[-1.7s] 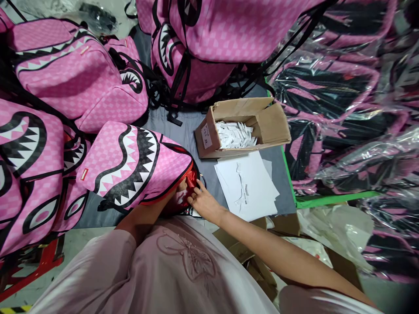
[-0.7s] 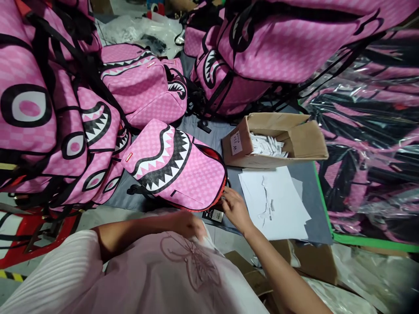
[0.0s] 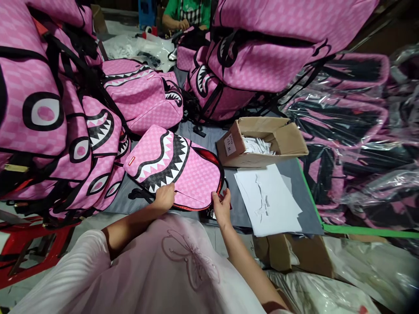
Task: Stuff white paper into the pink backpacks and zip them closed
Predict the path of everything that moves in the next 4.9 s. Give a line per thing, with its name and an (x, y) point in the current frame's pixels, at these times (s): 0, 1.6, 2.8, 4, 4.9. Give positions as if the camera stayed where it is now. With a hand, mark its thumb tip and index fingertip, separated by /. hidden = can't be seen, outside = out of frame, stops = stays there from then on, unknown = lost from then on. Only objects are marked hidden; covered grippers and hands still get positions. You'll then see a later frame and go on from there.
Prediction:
left hand: (174, 192)/(173, 191) (193, 205)/(191, 210) (205, 189)/(203, 185) (175, 194)/(178, 184) (177, 193)/(179, 183)

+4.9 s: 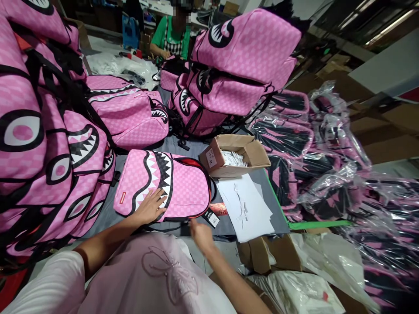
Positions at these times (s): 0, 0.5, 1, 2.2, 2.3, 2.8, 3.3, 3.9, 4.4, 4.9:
pink shark-mouth backpack: (164, 186) (170, 184) (190, 208) (204, 182) (208, 181) (216, 182) (208, 183) (198, 185) (197, 188) (191, 187)
left hand: (165, 208)/(167, 197) (195, 220)/(188, 180) (192, 221)/(202, 192) (202, 140)/(181, 151) (206, 139)/(194, 149) (281, 113)/(251, 145) (226, 120)/(206, 136) (219, 165)/(202, 176) (218, 171)/(207, 184) (227, 175)/(222, 185)
right hand: (198, 218)/(200, 219) (224, 188)/(230, 202) (218, 139)/(234, 148) (259, 149)/(250, 151) (274, 153)/(262, 153) (264, 162)/(251, 160) (246, 169)/(238, 182) (249, 186)/(254, 200) (238, 192)/(253, 211) (240, 191)/(228, 200)

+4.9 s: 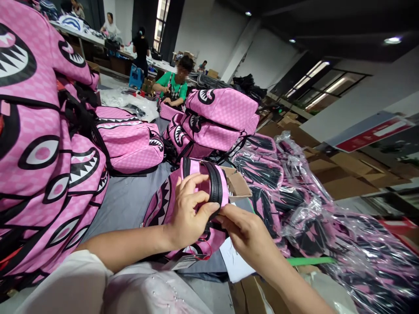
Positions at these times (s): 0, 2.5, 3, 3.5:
pink shark-mouth backpack: (187, 211) (164, 211) (163, 208) (163, 206)
pink shark-mouth backpack: (129, 141) (129, 141) (135, 140) (135, 97)
right hand: (225, 216)/(217, 224) (194, 205)/(187, 211) unknown

